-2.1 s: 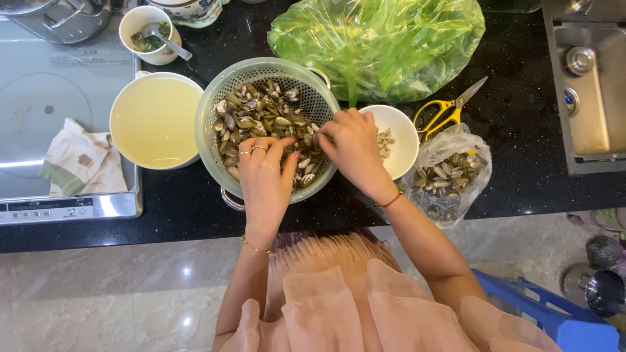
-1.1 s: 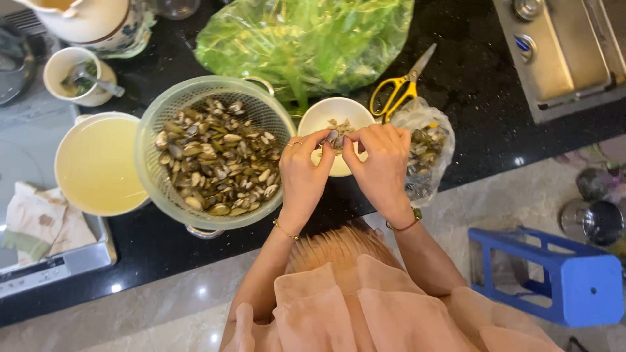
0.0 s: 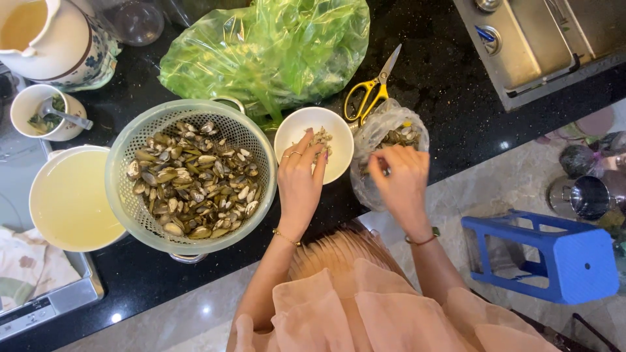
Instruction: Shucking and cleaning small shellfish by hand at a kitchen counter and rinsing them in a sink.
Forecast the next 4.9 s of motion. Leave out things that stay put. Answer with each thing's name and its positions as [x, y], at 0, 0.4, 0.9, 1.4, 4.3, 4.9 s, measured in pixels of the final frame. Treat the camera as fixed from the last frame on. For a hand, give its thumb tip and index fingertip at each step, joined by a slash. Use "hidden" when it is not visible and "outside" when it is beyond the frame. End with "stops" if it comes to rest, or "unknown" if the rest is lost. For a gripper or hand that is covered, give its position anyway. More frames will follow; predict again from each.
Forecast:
left hand: [324, 155]/[319, 144] [321, 155]/[320, 147] [302, 165]/[299, 160] [238, 186]/[231, 182] [233, 179]/[227, 173] [228, 185]/[222, 180]
right hand: [370, 158]/[374, 160] [407, 161]/[410, 163] [389, 145]/[388, 135] [235, 146]/[232, 140] [472, 235]/[433, 222] [256, 148]/[245, 140]

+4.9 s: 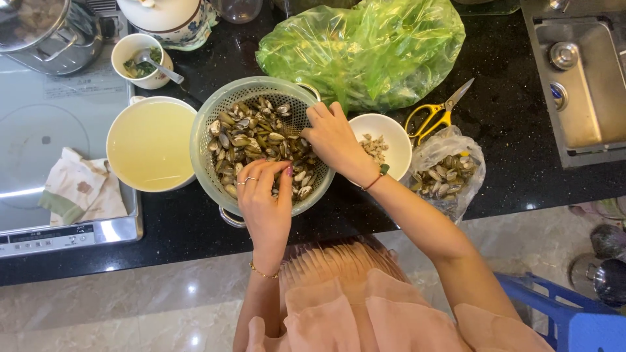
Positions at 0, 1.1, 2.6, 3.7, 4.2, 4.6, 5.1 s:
clear plastic bag of shells: [446, 176] [446, 176] [446, 176] [434, 175] [435, 165] [442, 163] [442, 163]
left hand: [288, 172]/[284, 166] [382, 161]/[381, 153] [385, 161]/[384, 156] [408, 179]/[414, 172] [405, 163]/[408, 134] [369, 173]/[364, 162] [279, 161]/[274, 153]
right hand: [312, 145]/[304, 135] [393, 158]/[388, 165] [405, 163]/[410, 166] [465, 156]/[459, 148] [462, 158]/[466, 142] [389, 155]/[387, 144] [292, 141]/[295, 136]

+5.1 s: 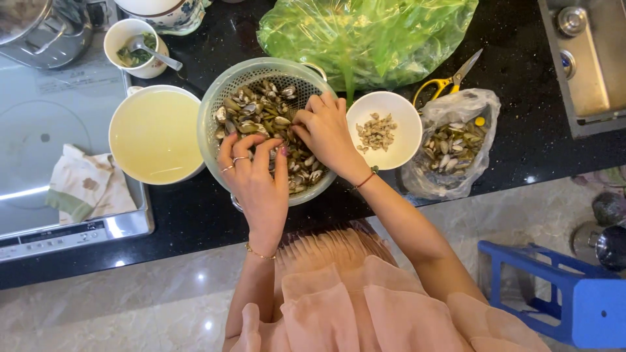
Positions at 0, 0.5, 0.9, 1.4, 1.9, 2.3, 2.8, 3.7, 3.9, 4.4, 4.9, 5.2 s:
small dark clam: hidden [333, 124] [357, 125] [409, 127] hidden hidden hidden hidden hidden hidden hidden hidden
small dark clam: hidden hidden hidden hidden hidden hidden hidden hidden hidden hidden [344, 128] [383, 136]
left hand: [283, 152]/[277, 143] [321, 139]/[312, 109] [349, 130]/[346, 120] [378, 139]/[377, 131] [378, 140]/[377, 126] [326, 149]/[325, 145] [274, 155]/[271, 151] [297, 139]/[293, 134] [285, 135]/[281, 132] [269, 144]/[265, 141] [340, 141]/[331, 116] [376, 140]/[380, 125]
right hand: [295, 129]/[297, 124] [336, 124]/[343, 124] [365, 128]/[374, 135] [416, 129]/[420, 137] [470, 134]/[476, 132] [375, 129]/[379, 121] [287, 117]/[288, 112] [392, 126]/[395, 118] [350, 125]/[352, 116] [287, 116]/[291, 113] [347, 139]/[352, 134] [392, 146]/[397, 141]

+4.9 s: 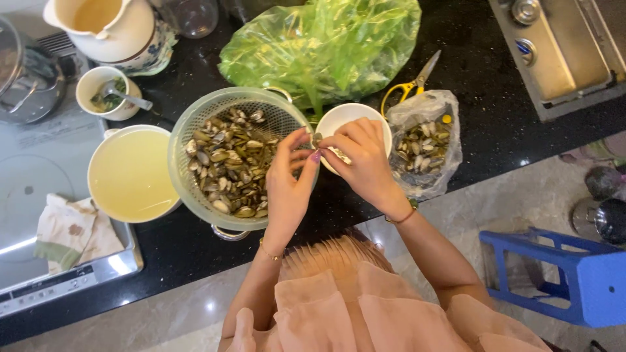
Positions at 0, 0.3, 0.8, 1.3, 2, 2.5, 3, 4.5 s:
small dark clam: [317, 142] [356, 144] [398, 136] [407, 132] [383, 139] [380, 142] [377, 144] hidden
left hand: [315, 155]/[303, 132] [351, 148]/[354, 133] [392, 146]/[392, 129] [401, 142]/[399, 123] [381, 147]/[379, 130] [371, 145]/[370, 137] [373, 152]/[373, 142] [247, 160]/[243, 152]
right hand: [322, 152]/[325, 146] [365, 153]/[369, 148] [406, 142]/[411, 136] [413, 136]/[414, 128] [394, 146]/[390, 135] [394, 145]/[388, 137] [383, 149]/[384, 142] [278, 140]/[274, 128]

